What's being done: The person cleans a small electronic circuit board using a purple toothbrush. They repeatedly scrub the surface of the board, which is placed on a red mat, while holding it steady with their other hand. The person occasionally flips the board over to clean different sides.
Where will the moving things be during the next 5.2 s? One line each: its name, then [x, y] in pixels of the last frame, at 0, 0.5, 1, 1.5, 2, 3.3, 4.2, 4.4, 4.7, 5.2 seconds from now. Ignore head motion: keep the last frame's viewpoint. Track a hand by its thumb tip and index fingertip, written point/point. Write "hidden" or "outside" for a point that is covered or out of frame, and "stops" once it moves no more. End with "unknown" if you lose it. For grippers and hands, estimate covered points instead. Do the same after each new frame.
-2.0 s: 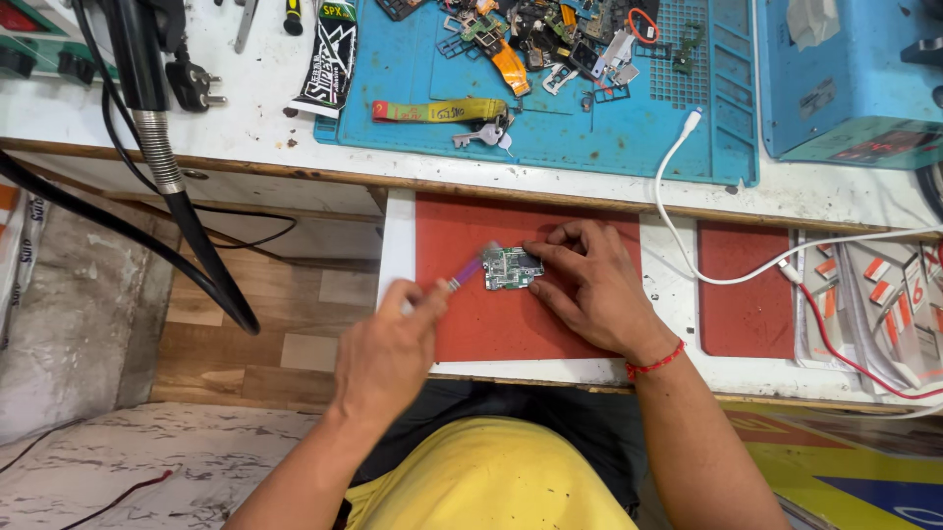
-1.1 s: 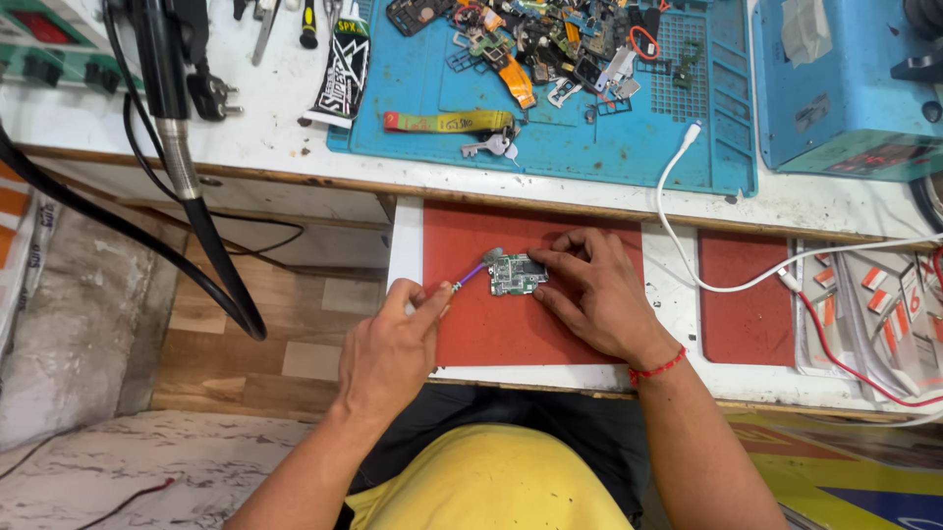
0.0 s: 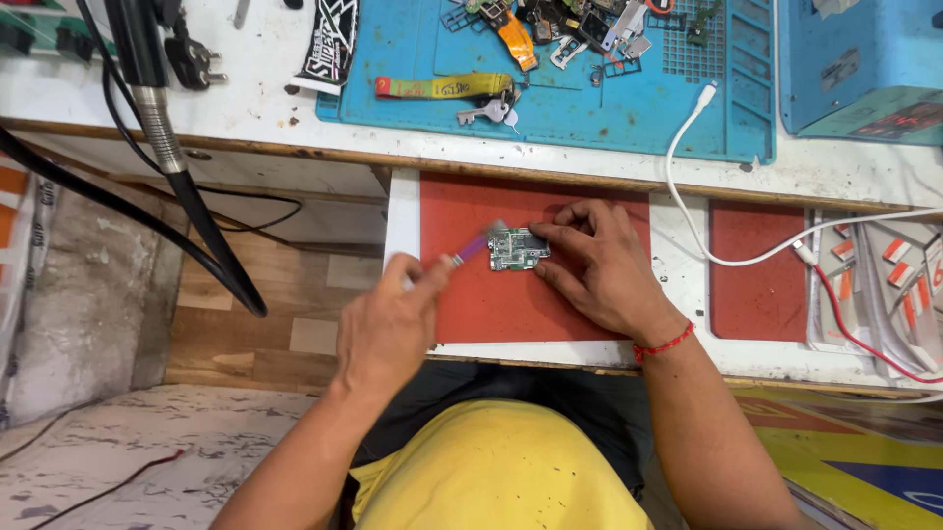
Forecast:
purple toothbrush: [461, 256] [456, 255] [470, 262] [477, 267] [479, 259] [509, 267] [482, 272] [493, 277] [482, 269] [471, 258]
left hand: [431, 289]/[450, 263] [432, 286]/[447, 263] [437, 296]/[459, 272] [443, 298]/[473, 270] [449, 289]/[470, 265] [461, 304]/[493, 266] [444, 306]/[472, 275] [449, 308]/[481, 279] [448, 298]/[471, 273] [435, 293]/[459, 265]
right hand: [541, 269]/[536, 229] [537, 269]/[532, 228] [543, 269]/[538, 230] [549, 262]/[538, 230] [552, 261]/[540, 226] [559, 254]/[563, 201] [534, 280]/[536, 224] [523, 273]/[550, 226] [541, 277]/[546, 229] [542, 275]/[547, 231]

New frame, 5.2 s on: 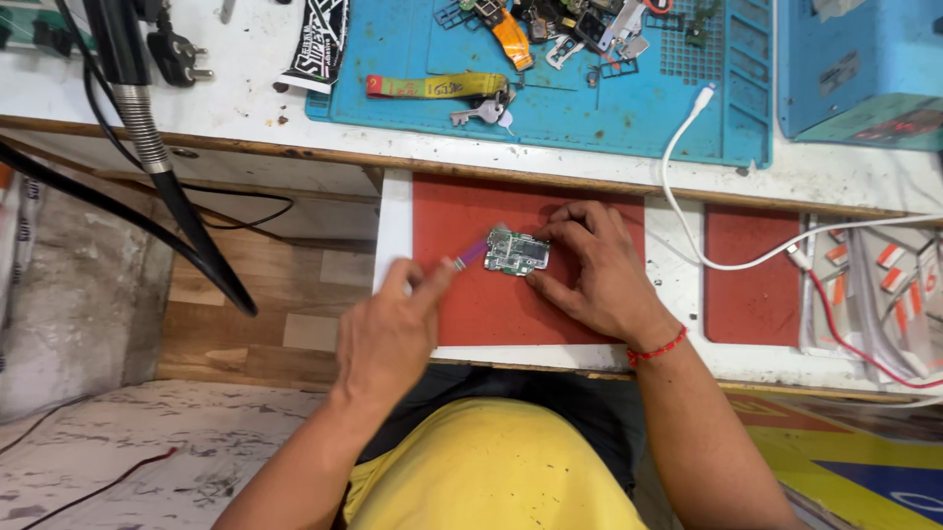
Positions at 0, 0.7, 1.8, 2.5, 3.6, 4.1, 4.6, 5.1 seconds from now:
purple toothbrush: [464, 259] [459, 254] [491, 286] [479, 283] [589, 244] [520, 274] [522, 265] [521, 260]
left hand: [428, 295]/[452, 267] [433, 290]/[446, 266] [449, 313]/[481, 292] [437, 314]/[469, 288] [502, 287]/[480, 218] [503, 288]/[482, 226] [507, 289]/[484, 245] [509, 287]/[475, 252]
right hand: [536, 277]/[542, 232] [539, 277]/[537, 234] [547, 269]/[548, 233] [549, 269]/[549, 233] [592, 274]/[595, 248] [560, 322]/[523, 263] [570, 308]/[540, 253] [557, 303]/[528, 253]

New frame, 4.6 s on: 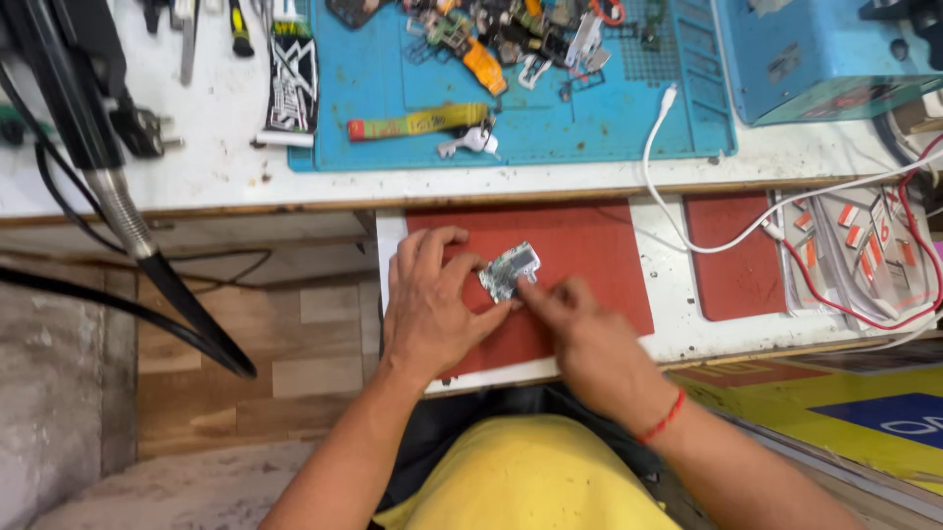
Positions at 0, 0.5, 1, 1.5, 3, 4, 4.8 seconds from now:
purple toothbrush: [519, 283] [517, 278] [537, 255] [523, 264] [533, 244] [508, 276] [529, 262]
right hand: [572, 316]/[534, 268] [559, 314]/[522, 270] [578, 314]/[539, 268] [575, 308]/[533, 261] [572, 303]/[539, 249] [562, 317]/[522, 269] [568, 311]/[537, 262]

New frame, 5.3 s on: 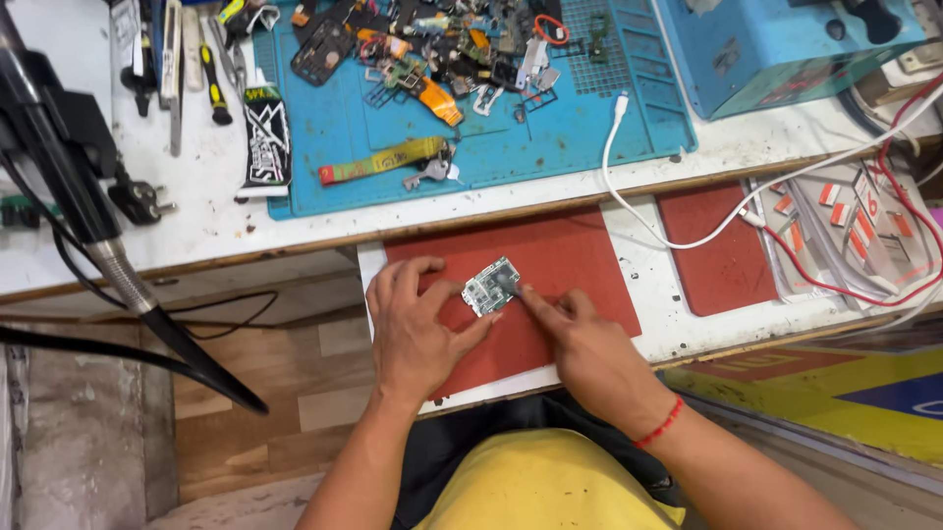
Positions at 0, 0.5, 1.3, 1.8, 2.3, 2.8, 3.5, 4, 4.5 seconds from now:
purple toothbrush: [516, 290] [515, 291] [498, 282] [524, 285] [505, 274] [505, 285] [501, 311] [514, 286] [480, 296]
left hand: [492, 321]/[460, 293] [493, 322]/[458, 292] [496, 326]/[460, 286] [498, 325]/[463, 294] [500, 328]/[460, 283] [499, 322]/[466, 291] [499, 325]/[456, 272] [499, 331]/[461, 292] [497, 327]/[464, 282]
right hand: [557, 333]/[522, 280] [556, 321]/[520, 271] [539, 314]/[501, 280] [574, 329]/[528, 285] [551, 313]/[511, 276] [558, 311]/[515, 269] [559, 338]/[509, 296] [563, 330]/[521, 285] [539, 334]/[497, 288]

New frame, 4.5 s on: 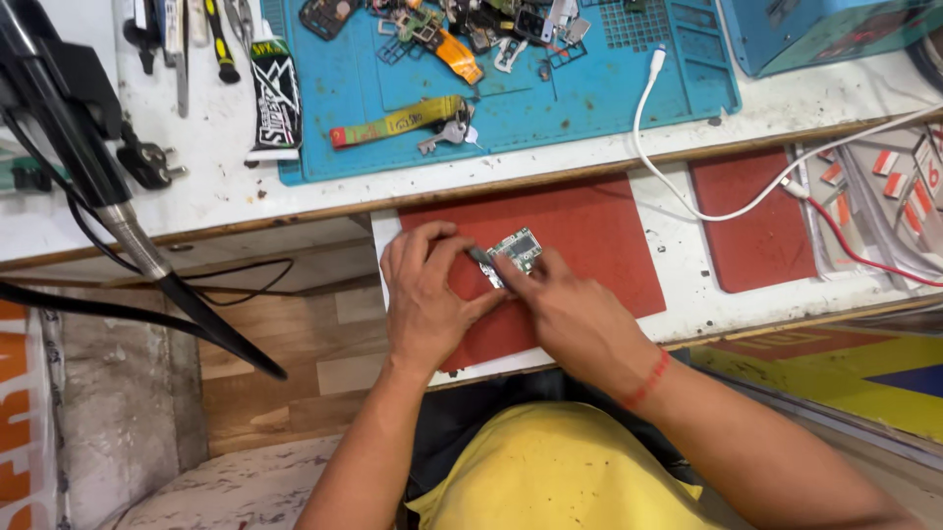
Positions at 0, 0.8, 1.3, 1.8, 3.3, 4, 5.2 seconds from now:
purple toothbrush: [488, 261] [519, 268] [504, 267] [520, 250] [535, 272] [535, 261] [535, 246]
left hand: [505, 293]/[470, 246] [507, 288]/[475, 255] [501, 291]/[470, 257] [507, 290]/[472, 261] [513, 293]/[480, 253] [514, 293]/[481, 263] [516, 291]/[481, 262]
right hand: [548, 300]/[505, 253] [570, 304]/[528, 256] [562, 296]/[517, 255] [566, 289]/[525, 248] [586, 307]/[542, 259] [584, 299]/[547, 252] [576, 292]/[535, 251]

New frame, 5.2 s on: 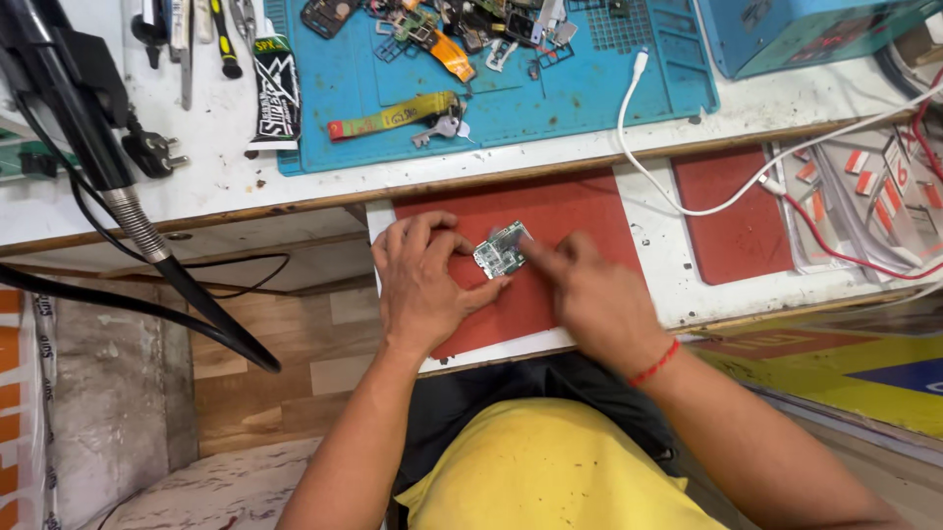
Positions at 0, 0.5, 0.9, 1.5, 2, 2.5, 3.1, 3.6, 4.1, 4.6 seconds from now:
purple toothbrush: [520, 243] [525, 242] [506, 267] [500, 258] [495, 252] [538, 246] [522, 250] [509, 259] [521, 264] [510, 256]
left hand: [501, 286]/[468, 257] [504, 285]/[465, 254] [500, 284]/[469, 245] [496, 287]/[469, 251] [505, 292]/[470, 239] [511, 293]/[484, 243] [509, 294]/[471, 263] stops
right hand: [559, 288]/[520, 247] [576, 289]/[533, 244] [561, 299]/[510, 256] [554, 293]/[505, 245] [550, 299]/[512, 257] [573, 304]/[537, 254] [552, 292]/[527, 246] [545, 299]/[518, 248] [562, 303]/[529, 254] [555, 294]/[520, 249]

